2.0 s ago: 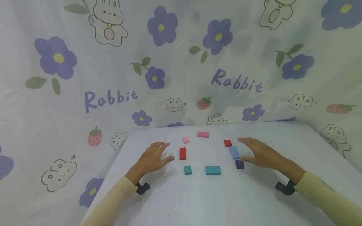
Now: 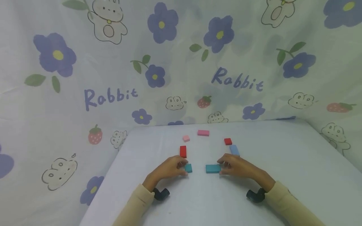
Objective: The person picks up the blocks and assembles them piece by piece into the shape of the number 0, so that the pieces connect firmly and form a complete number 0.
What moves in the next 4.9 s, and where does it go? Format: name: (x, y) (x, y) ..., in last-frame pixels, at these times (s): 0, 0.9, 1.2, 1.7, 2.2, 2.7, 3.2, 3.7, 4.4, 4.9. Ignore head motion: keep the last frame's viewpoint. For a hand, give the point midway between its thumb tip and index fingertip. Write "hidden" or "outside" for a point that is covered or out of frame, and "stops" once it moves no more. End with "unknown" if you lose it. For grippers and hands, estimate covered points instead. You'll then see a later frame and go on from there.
small teal square block: (188, 168) (189, 167) (191, 167) (196, 170) stops
long teal block: (213, 168) (213, 169) (211, 171) (210, 176) stops
left hand: (182, 170) (182, 169) (184, 169) (190, 173) stops
right hand: (214, 170) (212, 171) (211, 174) (210, 178) (209, 180) (209, 179) (210, 179) (210, 180) (229, 165) (239, 163)

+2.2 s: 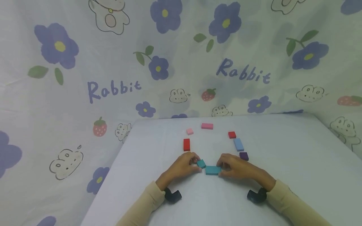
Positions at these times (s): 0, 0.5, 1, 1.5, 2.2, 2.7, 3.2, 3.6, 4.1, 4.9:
small purple square block: (244, 156) (244, 156) (244, 156) (244, 156) (244, 156) (244, 156) (244, 157) (244, 157) (241, 157) (227, 161)
right hand: (213, 173) (213, 173) (213, 173) (213, 173) (233, 160) (242, 157) (241, 158) (241, 158) (238, 159) (224, 163)

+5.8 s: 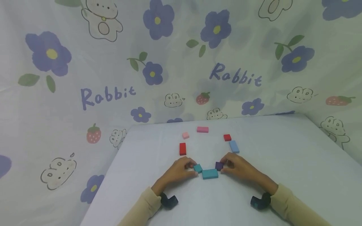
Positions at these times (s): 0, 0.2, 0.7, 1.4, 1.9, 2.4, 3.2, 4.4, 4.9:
right hand: (216, 169) (216, 169) (216, 169) (216, 169) (216, 169) (217, 170) (217, 169) (232, 146) (230, 148)

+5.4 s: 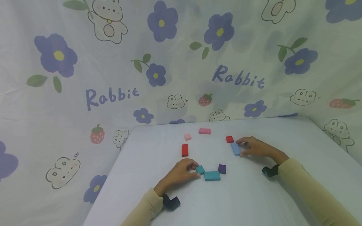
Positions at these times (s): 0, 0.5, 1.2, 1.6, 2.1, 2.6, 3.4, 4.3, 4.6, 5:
long light blue block: (236, 149) (235, 148) (235, 149) (235, 150) (236, 150) (237, 150) (230, 152) (221, 156) stops
right hand: (233, 150) (232, 149) (230, 150) (231, 152) (233, 153) (234, 151) (227, 154) (217, 158) stops

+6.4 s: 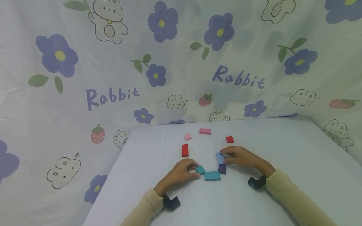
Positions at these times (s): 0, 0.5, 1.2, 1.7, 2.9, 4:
left hand: (193, 173) (194, 173) (192, 171) (176, 152) stops

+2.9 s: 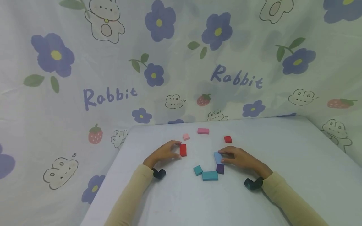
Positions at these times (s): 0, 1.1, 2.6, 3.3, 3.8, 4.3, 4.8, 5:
long red block: (183, 150) (183, 150) (195, 158) stops
left hand: (175, 151) (176, 151) (187, 159) stops

